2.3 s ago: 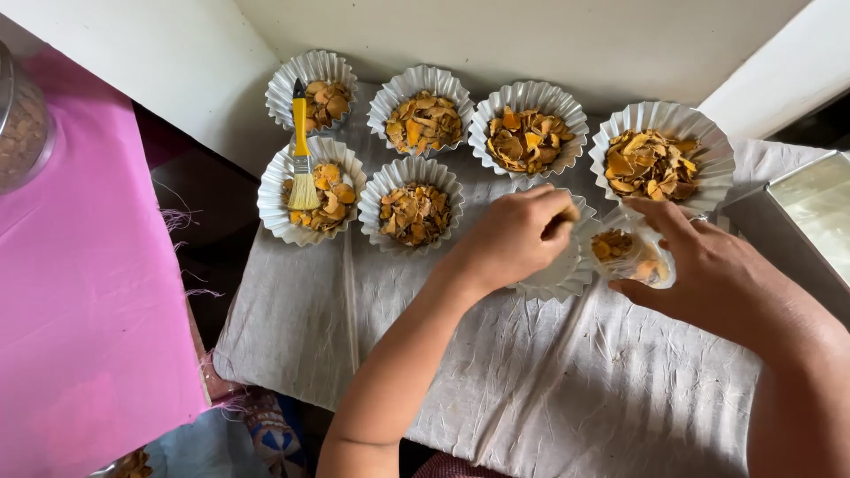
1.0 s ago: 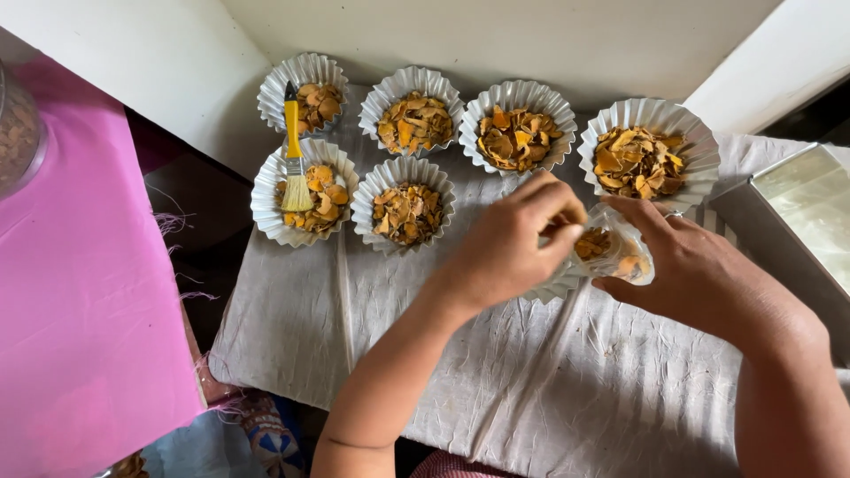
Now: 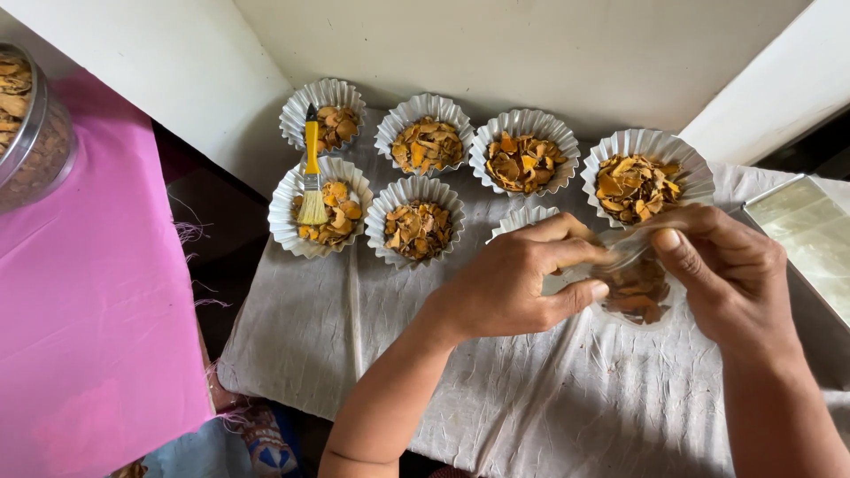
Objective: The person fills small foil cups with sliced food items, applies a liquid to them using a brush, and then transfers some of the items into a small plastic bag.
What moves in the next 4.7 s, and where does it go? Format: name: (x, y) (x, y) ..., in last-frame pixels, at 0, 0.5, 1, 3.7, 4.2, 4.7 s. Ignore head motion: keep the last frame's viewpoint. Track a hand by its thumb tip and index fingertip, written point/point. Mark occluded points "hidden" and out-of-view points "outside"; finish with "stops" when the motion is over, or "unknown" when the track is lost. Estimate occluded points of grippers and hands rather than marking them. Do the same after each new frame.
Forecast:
small clear plastic bag of slices: (635, 276) (614, 286) (624, 313) hidden hidden hidden
stacked fluted metal cups: (534, 252) (534, 252) (534, 252) (550, 257) (607, 293) (629, 288)
left hand: (602, 291)/(616, 261) (596, 271)/(596, 256) (605, 287)/(614, 265) (510, 307)/(517, 290) (564, 335)/(576, 316) (423, 280)/(424, 244)
right hand: (663, 240)/(649, 232) (644, 262)/(633, 240) (629, 278)/(638, 260) unknown

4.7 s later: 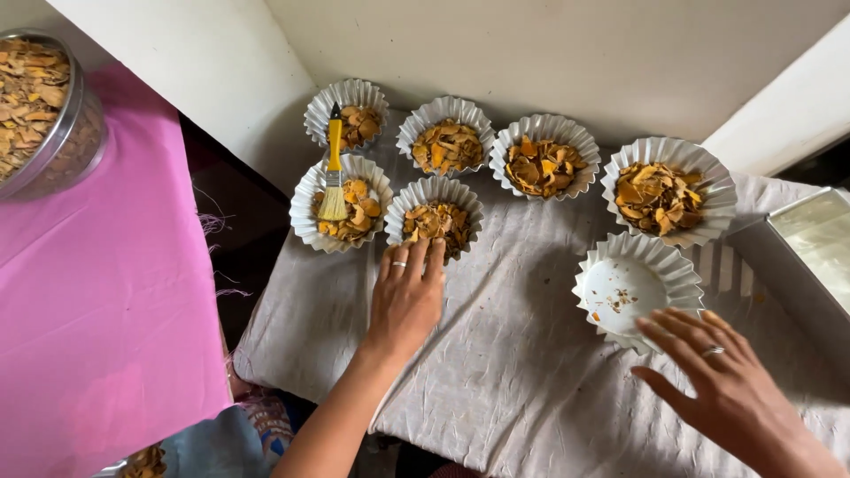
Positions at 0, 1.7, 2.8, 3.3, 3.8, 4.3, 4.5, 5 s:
yellow-handled brush: (333, 162) (333, 150) (483, 233) (454, 226) (456, 228) (465, 235) (478, 245) (458, 237)
fluted metal cup: (433, 220) (545, 255) stops
long curved dried orange slice: hidden hidden (557, 252) (619, 255) (668, 287) stops
small dried orange slice: hidden hidden hidden hidden hidden hidden (564, 245) (640, 280)
left hand: (437, 276)/(440, 240) (346, 186)/(323, 179) (521, 234)/(497, 229) (497, 225)/(478, 222) (492, 223)/(478, 219) (499, 227)/(485, 218) (516, 239)/(505, 231) (498, 232)/(490, 228)

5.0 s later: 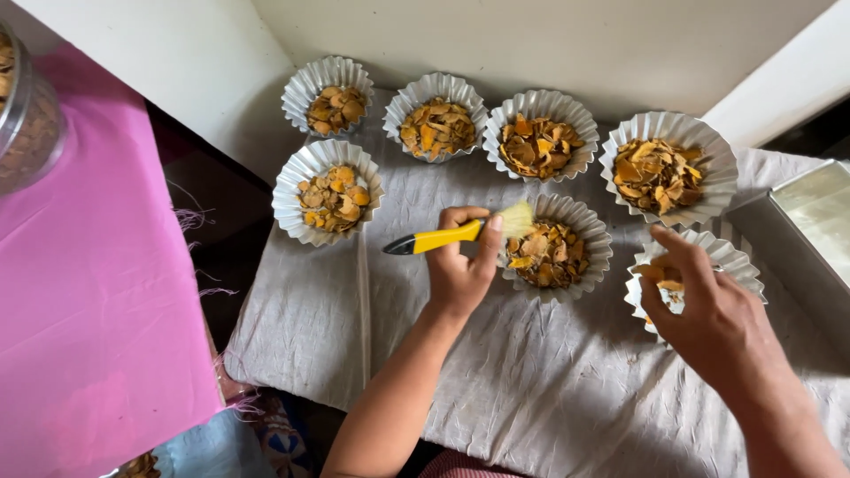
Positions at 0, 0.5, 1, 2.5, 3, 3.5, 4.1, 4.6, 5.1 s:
yellow-handled brush: (460, 234) (452, 232) (464, 234) (479, 246) (471, 246) (467, 246) (453, 240) (461, 243) (488, 258)
small dried orange slice: (648, 271) (698, 304) (698, 304) (698, 304) (698, 304) (698, 304) (698, 304) (698, 304) hidden
left hand: (501, 227)/(492, 222) (491, 220)/(477, 211) (508, 225)/(497, 217) (519, 236)/(507, 229) (509, 236)/(501, 229) (510, 234)/(499, 226) (491, 225)/(480, 215) (499, 232)/(489, 218) (524, 248)/(520, 240)
right hand: (644, 298)/(652, 234) (544, 257)/(546, 232) (553, 234)/(547, 221) unknown

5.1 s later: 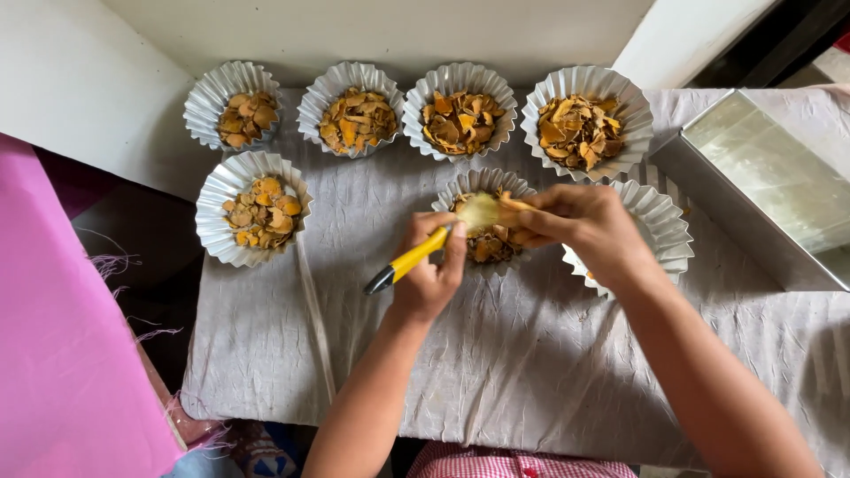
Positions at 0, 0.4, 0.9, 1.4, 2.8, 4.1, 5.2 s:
yellow-handled brush: (429, 246) (421, 240) (418, 236) (429, 245) (417, 230) (411, 239) (424, 239)
left hand: (462, 228)/(457, 221) (455, 228)/(442, 214) (451, 217)/(439, 210) (467, 229)/(459, 221) (456, 220)/(451, 216) (442, 222)/(433, 214) (456, 228)/(449, 215)
right hand: (525, 220)/(525, 215) (611, 226)/(615, 193) (493, 230)/(490, 227) (534, 224)/(534, 205) (528, 230)/(527, 222) (493, 218)/(497, 199) (622, 235)/(624, 204)

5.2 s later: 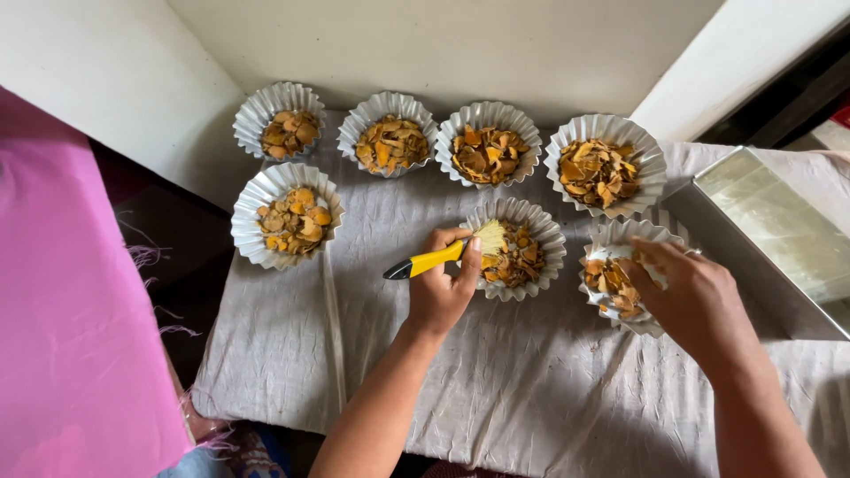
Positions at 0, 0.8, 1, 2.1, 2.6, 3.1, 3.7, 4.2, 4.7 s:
yellow-handled brush: (445, 255) (429, 253) (437, 248) (436, 250) (431, 251) (426, 242) (432, 245) (431, 244) (422, 244)
left hand: (475, 247)/(470, 236) (464, 240)/(454, 228) (475, 240)/(468, 232) (469, 241)/(462, 233) (466, 238)/(457, 227) (462, 235)/(456, 228) (466, 237)/(461, 227) (464, 238)/(458, 227) (454, 231)/(446, 222)
right hand: (629, 268)/(631, 240) (510, 239)/(506, 222) (515, 228)/(514, 219) (597, 251)/(593, 224) (504, 257)/(506, 242) (528, 232)/(520, 221) (623, 222)/(612, 199) (625, 266)/(624, 264) (491, 262)/(495, 247)

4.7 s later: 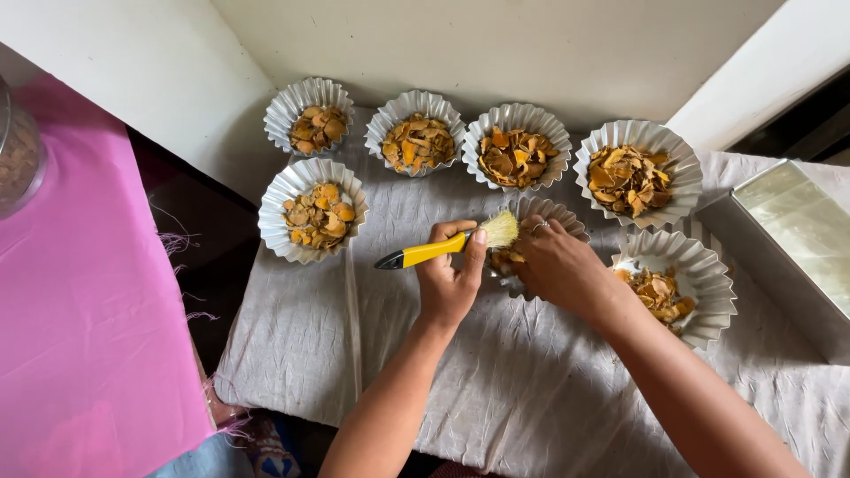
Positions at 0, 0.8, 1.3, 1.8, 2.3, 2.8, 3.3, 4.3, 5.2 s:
yellow-handled brush: (448, 246) (465, 260) (463, 257) (452, 250) (467, 252) (464, 252) (460, 249) stops
left hand: (480, 235)/(473, 225) (504, 253)/(498, 242) (497, 249)/(491, 238) (487, 238)/(477, 226) (501, 247)/(495, 239) (496, 246)/(491, 236) (492, 239)/(484, 228) (493, 240)/(487, 230) (486, 238)/(479, 226)
right hand: (514, 267)/(519, 252) (539, 252)/(538, 233) (643, 295)/(646, 250) (539, 272)/(537, 260) (540, 235)/(536, 228) (636, 270)/(629, 255) (526, 266)/(530, 254) (548, 237)/(542, 222) (571, 264)/(567, 225)

